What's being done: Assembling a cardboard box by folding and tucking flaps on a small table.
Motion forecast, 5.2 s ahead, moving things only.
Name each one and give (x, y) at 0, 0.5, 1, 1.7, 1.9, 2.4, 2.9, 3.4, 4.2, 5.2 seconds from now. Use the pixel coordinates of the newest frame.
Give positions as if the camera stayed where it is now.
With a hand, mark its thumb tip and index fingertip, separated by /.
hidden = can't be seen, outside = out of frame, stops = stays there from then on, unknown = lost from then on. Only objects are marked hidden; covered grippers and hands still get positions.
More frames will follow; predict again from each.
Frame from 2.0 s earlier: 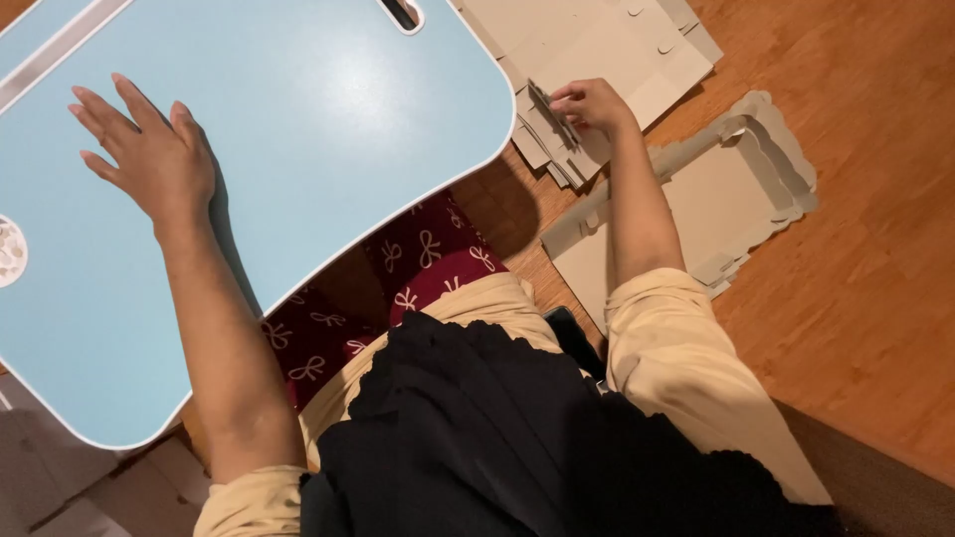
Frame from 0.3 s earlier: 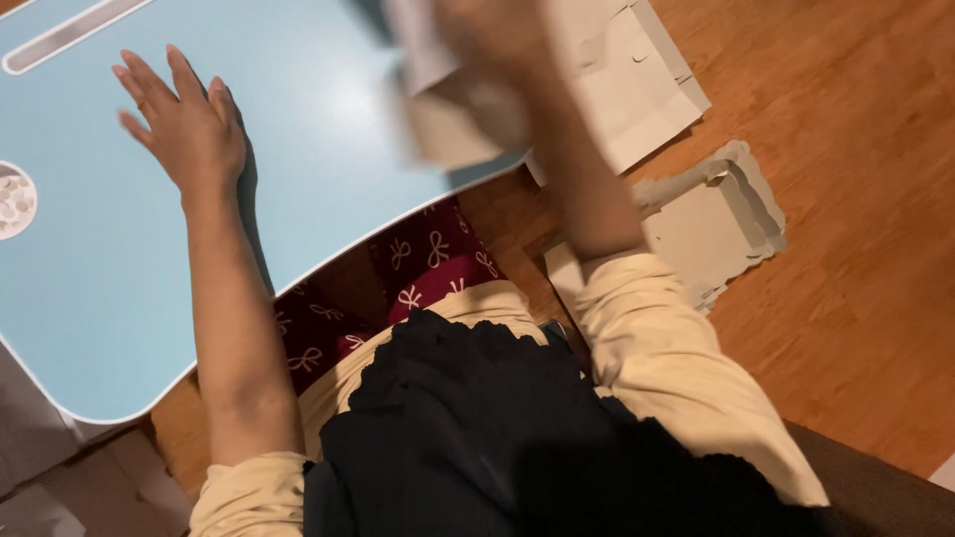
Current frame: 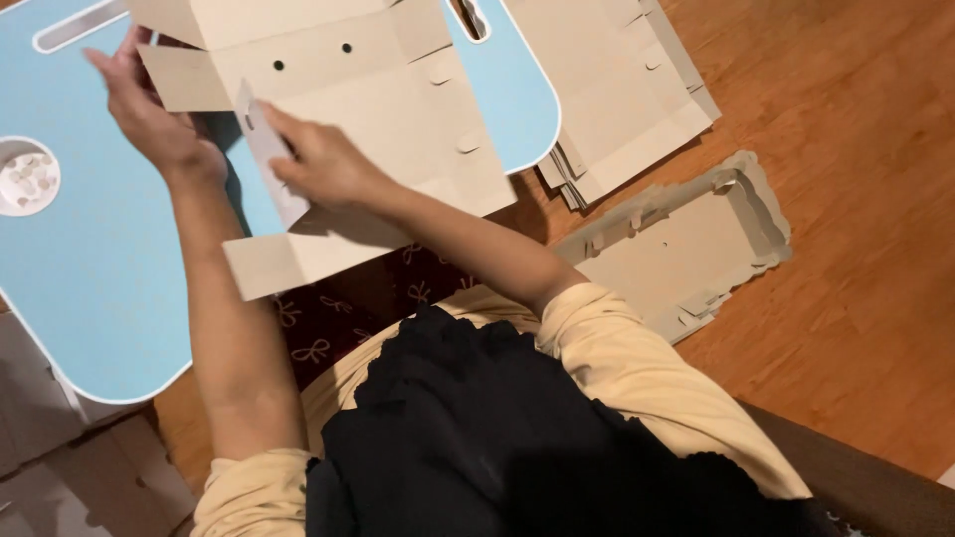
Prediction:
white and tan cardboard box blank: (336, 82) (307, 88) (226, 104) (233, 123) (232, 126) (238, 121) (251, 115) (256, 114) (260, 115) (266, 129)
left hand: (97, 59)/(150, 14) (163, 129)/(102, 51) (216, 185)/(170, 121) (334, 260)/(258, 179) (307, 286)/(275, 206) (226, 235)/(210, 214) (368, 245)/(314, 170) (336, 277)/(277, 195) (296, 282)/(246, 220) (156, 183)/(101, 154)
right hand: (276, 159)/(252, 98) (236, 124)/(234, 66) (187, 132)/(165, 97) (402, 222)/(359, 191) (397, 198)/(376, 187) (373, 139)/(361, 116) (347, 255)/(320, 168) (357, 269)/(320, 192) (402, 182)/(362, 160) (381, 47)/outside

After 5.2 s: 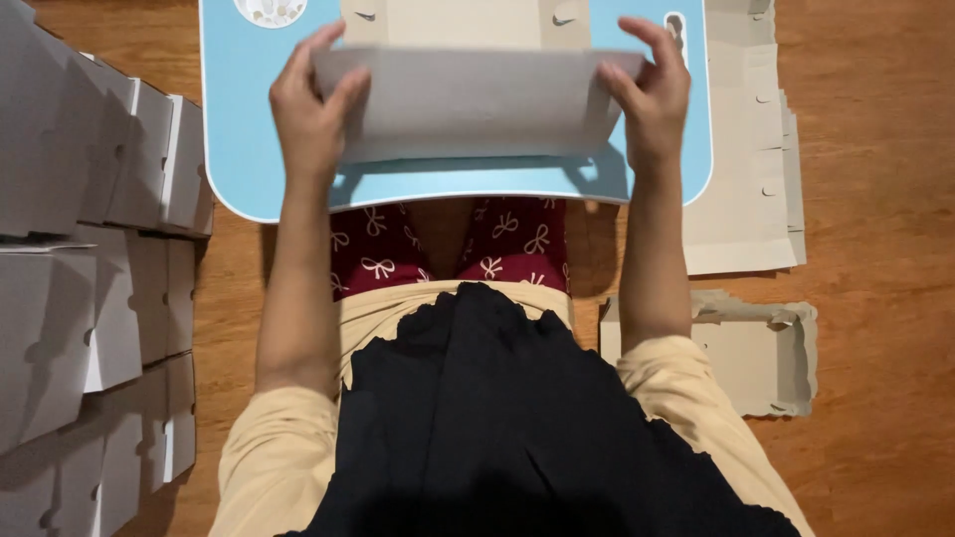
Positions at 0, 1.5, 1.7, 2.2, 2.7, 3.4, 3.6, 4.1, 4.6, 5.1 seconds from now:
white and tan cardboard box blank: (475, 82) (460, 7) (462, 3) (448, 2) outside (465, 24) (464, 28) (460, 24) (459, 23) (446, 3)
left hand: (365, 76)/(343, 30) (463, 58)/outside (433, 38)/outside (431, 35)/outside (433, 27)/outside outside outside (664, 326)/(681, 253) (635, 333)/(632, 328) (633, 312)/(661, 318)
right hand: (603, 69)/(621, 29) (481, 16)/outside (489, 6)/outside outside outside outside outside outside outside outside

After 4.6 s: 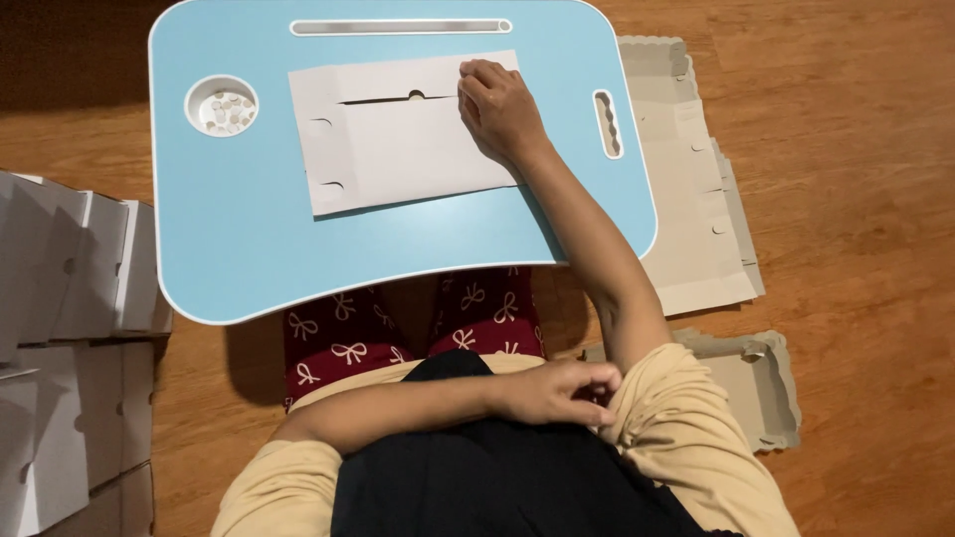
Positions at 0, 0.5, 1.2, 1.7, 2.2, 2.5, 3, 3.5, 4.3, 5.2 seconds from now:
white and tan cardboard box blank: (412, 131) (399, 111) (396, 82) (419, 121) (427, 130) (401, 138) (405, 125) (406, 123) (416, 116) (404, 128)
left hand: (611, 411)/(607, 406) (608, 382)/(636, 385) (601, 403)/(609, 400) (576, 373)/(584, 369) (430, 180)/(409, 128) (422, 153)/(405, 97) (397, 125)/(379, 80) (382, 120)/(358, 74) (364, 105)/(329, 57) (304, 200)/(294, 198)
right hand: (468, 89)/(470, 96) (458, 65)/(456, 64) (460, 36)/(456, 47) (479, 80)/(479, 82) (484, 89)/(481, 89) (443, 101)/(441, 99) (397, 104)/(403, 69) (394, 105)/(394, 65) (499, 64)/(502, 31) (545, 173)/(554, 169)

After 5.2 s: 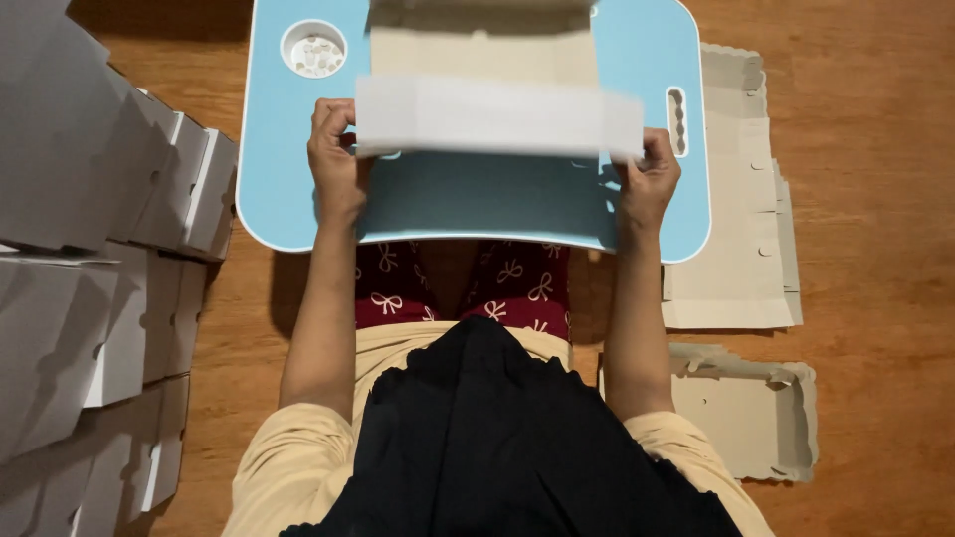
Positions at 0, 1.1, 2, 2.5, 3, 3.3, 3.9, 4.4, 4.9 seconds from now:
left hand: (378, 139)/(371, 134) (403, 228)/(402, 184) (416, 201)/(418, 188) (407, 200)/(403, 207) (432, 182)/(404, 151) (442, 189)/(414, 141) (428, 186)/(405, 140) (432, 194)/(417, 142) (407, 185)/(376, 124)
right hand: (612, 149)/(622, 147) (587, 251)/(613, 208) (566, 204)/(575, 187) (561, 189)/(567, 190) (557, 182)/(570, 180) (560, 179)/(562, 164) (572, 182)/(562, 150) (568, 184)/(571, 158) (581, 171)/(587, 145)

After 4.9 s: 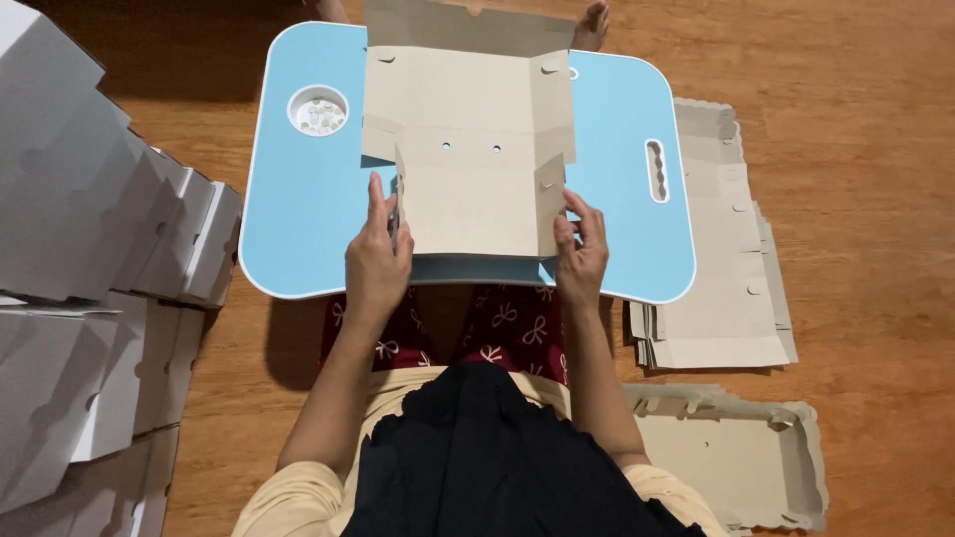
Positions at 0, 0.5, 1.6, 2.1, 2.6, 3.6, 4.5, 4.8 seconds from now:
white and tan cardboard box blank: (470, 142) (472, 141) (469, 151) (480, 166) (466, 143) (477, 129) stops
left hand: (401, 232)/(372, 177) (403, 223)/(377, 183) (395, 245)/(390, 240) (406, 298)/(428, 265) (458, 290)/(445, 240) (440, 249)/(417, 192) (494, 250)/(497, 208) (504, 262)/(502, 221)
right hand: (564, 216)/(569, 193) (568, 217)/(572, 196) (546, 242)/(544, 227) (550, 297)/(509, 262) (526, 270)/(515, 259) (510, 267)/(571, 200) (484, 283)/(497, 231) (561, 215)/(552, 192)

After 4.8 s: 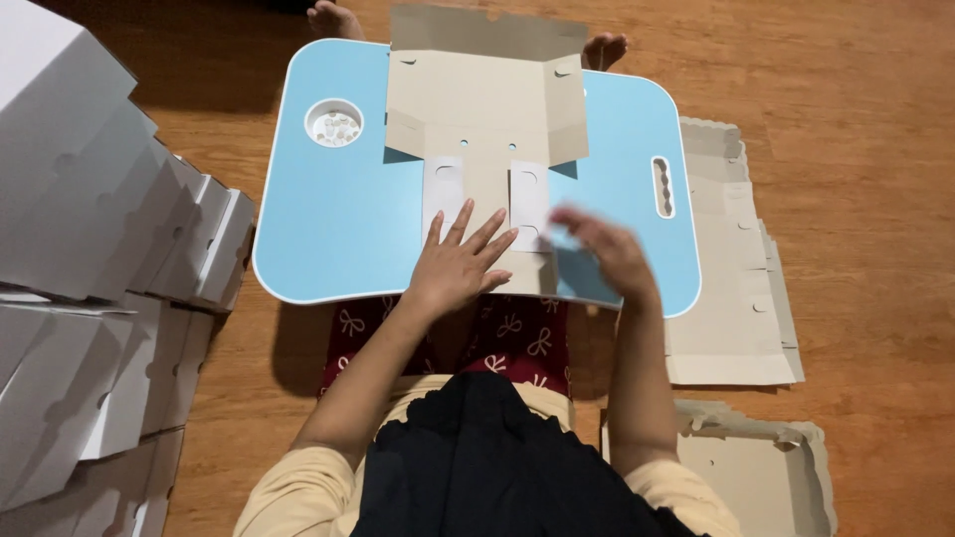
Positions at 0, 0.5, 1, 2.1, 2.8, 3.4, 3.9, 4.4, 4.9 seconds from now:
left hand: (512, 273)/(511, 233) (513, 277)/(518, 232) (406, 174)/(391, 143) (496, 206)/(479, 162) (429, 101)/(403, 73) (490, 160)/(474, 118) (471, 139)/(443, 93) (464, 304)/(447, 274) (469, 287)/(471, 280)
right hand: (570, 229)/(561, 205) (540, 138)/(568, 104) (476, 180)/(500, 147) (523, 120)/(542, 82) (494, 131)/(511, 109) (496, 130)/(521, 103) (605, 120)/(601, 100) (557, 303)/(588, 269) (552, 290)/(548, 281)

